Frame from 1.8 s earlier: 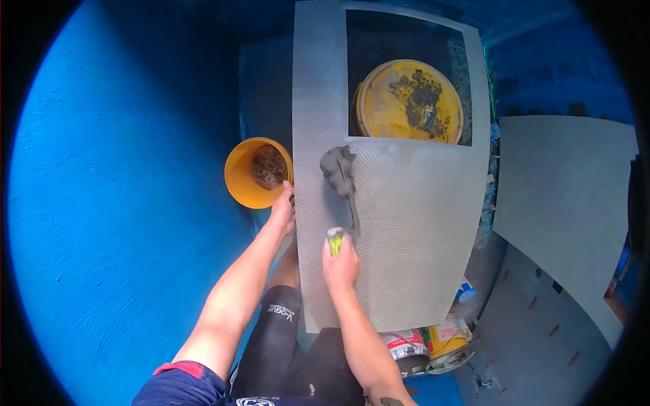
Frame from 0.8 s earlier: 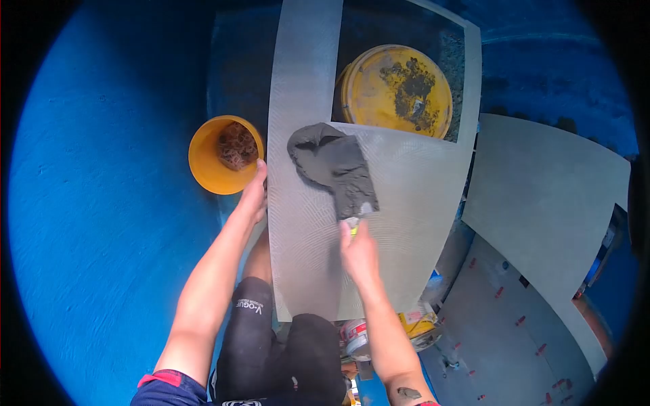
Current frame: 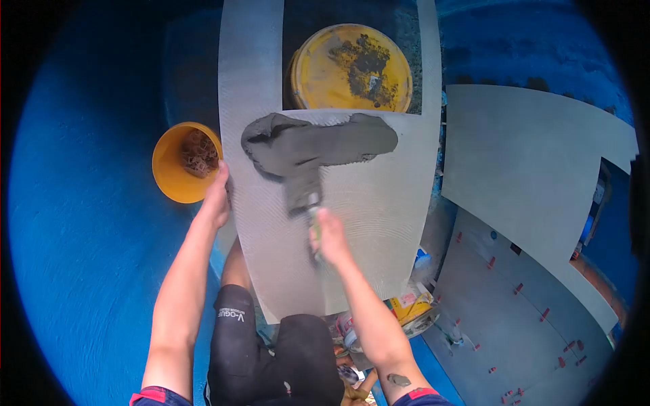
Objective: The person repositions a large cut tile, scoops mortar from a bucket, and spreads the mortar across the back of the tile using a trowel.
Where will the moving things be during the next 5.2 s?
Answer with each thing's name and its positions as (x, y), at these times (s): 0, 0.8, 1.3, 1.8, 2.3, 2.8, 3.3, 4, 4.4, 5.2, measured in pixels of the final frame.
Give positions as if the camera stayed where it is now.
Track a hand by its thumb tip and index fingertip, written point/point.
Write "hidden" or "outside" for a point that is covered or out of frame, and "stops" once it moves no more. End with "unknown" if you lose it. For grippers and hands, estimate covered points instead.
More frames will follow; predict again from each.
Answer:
green-handled trowel: (306, 195) (353, 145) (347, 133) (290, 93) (257, 89) (256, 78) (200, 161) (192, 91) (212, 35) (282, 116)
large grey tile with rectangular cutout: (327, 157) (324, 156) (315, 158) (305, 162) (304, 157) (303, 151) (294, 157) (297, 143) stops
right hand: (332, 209)/(320, 224) (375, 178)/(386, 179) (375, 165)/(385, 168) (319, 117)/(336, 103) (282, 96)/(284, 115) (280, 85)/(288, 102) (227, 168)/(236, 187) (220, 77)/(228, 106) (225, 34)/(241, 54) (321, 130)/(334, 109)

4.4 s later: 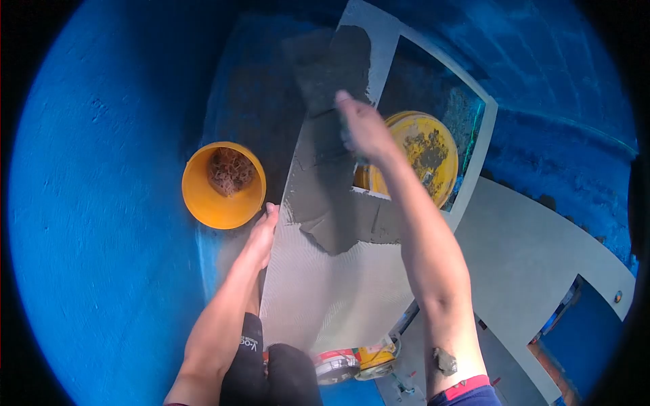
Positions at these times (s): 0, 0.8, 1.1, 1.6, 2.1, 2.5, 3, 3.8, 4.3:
green-handled trowel: (323, 83) (357, 200) (400, 89) (422, 93) (416, 94) (427, 69) (401, 60) (310, 84) (305, 58)
right hand: (343, 97)/(342, 119) (389, 228)/(405, 213) (410, 130)/(425, 121) (419, 125)/(422, 128) (406, 129)/(414, 133) (420, 97)/(432, 100) (416, 90)/(415, 97) (351, 90)/(345, 103) (342, 73)/(344, 83)

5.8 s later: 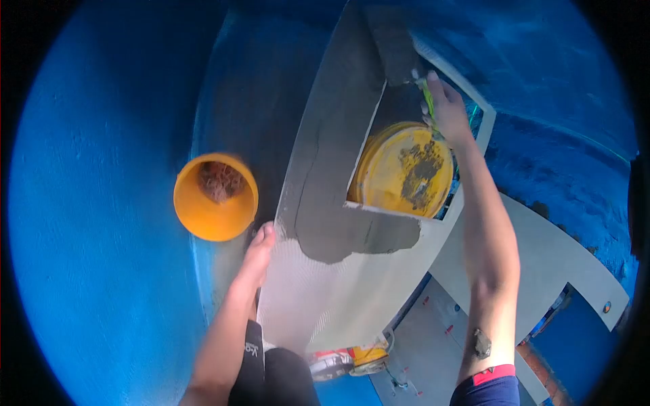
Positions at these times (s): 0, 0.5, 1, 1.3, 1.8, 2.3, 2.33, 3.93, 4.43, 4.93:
green-handled trowel: (400, 56) (327, 257) (375, 267) (431, 268) (433, 265) (379, 369) (370, 378) (331, 357) (322, 368) (397, 348)
large grey tile with rectangular cutout: (357, 231) (350, 240) (367, 235) (368, 235) (366, 236) (342, 220) (347, 212) (352, 301) (370, 278) (391, 269)
left hand: (268, 226)/(279, 222) (259, 220)/(277, 227) (272, 220)/(282, 224) (273, 220)/(279, 221) (275, 222)/(274, 220) (259, 253)/(258, 248) (256, 255)/(257, 251) (301, 343)/(284, 333) (311, 334)/(300, 328) (401, 252)/(395, 243)
right hand: (428, 76)/(419, 90) (363, 275)/(364, 266) (361, 295)/(367, 294) (418, 287)/(417, 288) (431, 282)/(418, 283) (365, 380)/(359, 379) (359, 388)/(352, 387) (330, 362)/(321, 362) (295, 386)/(296, 385) (383, 365)/(381, 361)

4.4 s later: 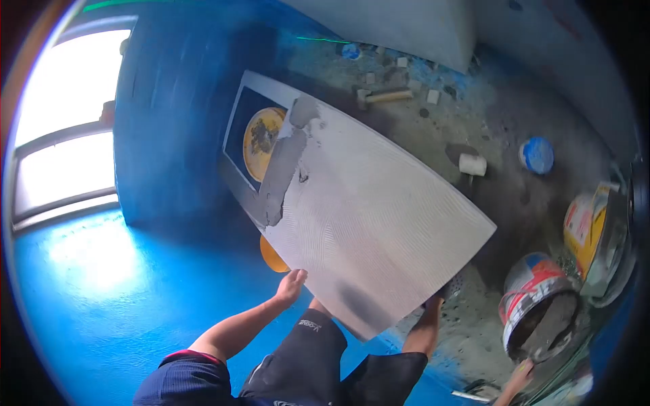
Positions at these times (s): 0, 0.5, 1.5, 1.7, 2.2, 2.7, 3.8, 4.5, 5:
green-handled trowel: (546, 335) (392, 203) (280, 107) (286, 102) (272, 91) (278, 87) (246, 87) (277, 68) (272, 119)
large grey tile with rectangular cutout: (310, 193) (282, 178) (279, 169) stops
left hand: (302, 272)/(305, 275) (254, 176)/(257, 177) (262, 151)/(271, 153) stops
right hand: (498, 391)/(503, 388) (382, 255)/(390, 252) (281, 136)/(293, 125) (288, 136)/(299, 132) (274, 95)/(291, 99) (278, 91)/(297, 89) (244, 78)/(257, 83) (277, 66)/(292, 67) (270, 123)/(291, 123)

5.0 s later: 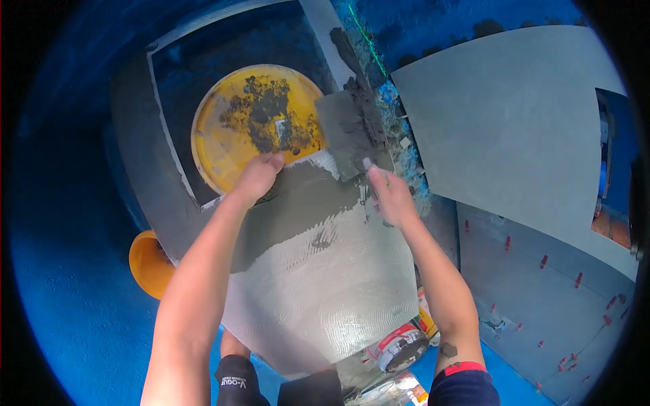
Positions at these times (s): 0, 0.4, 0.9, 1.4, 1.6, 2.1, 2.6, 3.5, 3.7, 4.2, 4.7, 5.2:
green-handled trowel: (347, 140) (352, 137) (349, 125) (341, 106) (341, 75) (324, 69) (342, 62) (371, 56) (373, 70) (397, 107) (416, 136) (388, 96)
right hand: (372, 171)/(371, 180) (372, 174)/(369, 184) (370, 144)/(364, 169) (370, 119)/(359, 149) (344, 97)/(361, 107) (330, 80)/(328, 97) (333, 85)/(356, 92) (387, 56)/(382, 74) (389, 72)/(387, 95) (413, 123)/(407, 143) (422, 150)/(419, 171) (401, 101)/(395, 128)

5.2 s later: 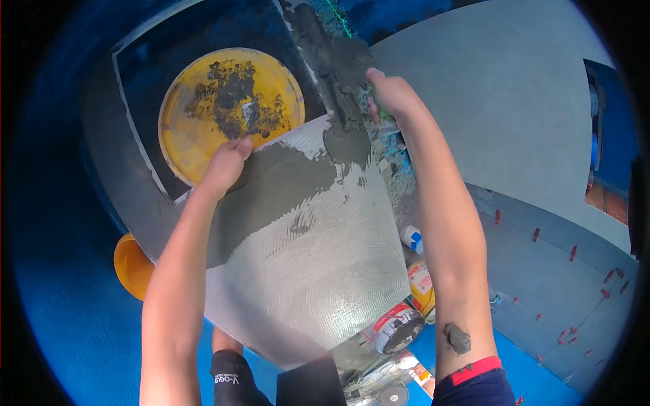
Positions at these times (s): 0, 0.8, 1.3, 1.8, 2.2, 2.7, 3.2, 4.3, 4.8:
green-handled trowel: (357, 67) (425, 233) (413, 356) (403, 331) (396, 320) (398, 331) (422, 318) outside outside
large grey tile with rectangular cutout: (276, 195) (275, 197) (309, 233) (337, 275) (334, 271) (320, 255) (296, 222) (244, 199) (244, 196)
left hand: (248, 141)/(247, 147) (249, 141)/(247, 144) (281, 269)/(270, 257) (305, 355)/(296, 353) (296, 362)/(289, 363) (287, 355)/(281, 355) (253, 239)/(243, 230) (234, 151)/(235, 162) (235, 149)/(234, 160)
right hand: (372, 71)/(368, 100) (440, 262)/(431, 274) (418, 368)/(408, 371) (400, 335)/(398, 338) (396, 326)/(390, 329) (396, 342)/(390, 343) (422, 342)/(414, 340) outside outside/(346, 6)

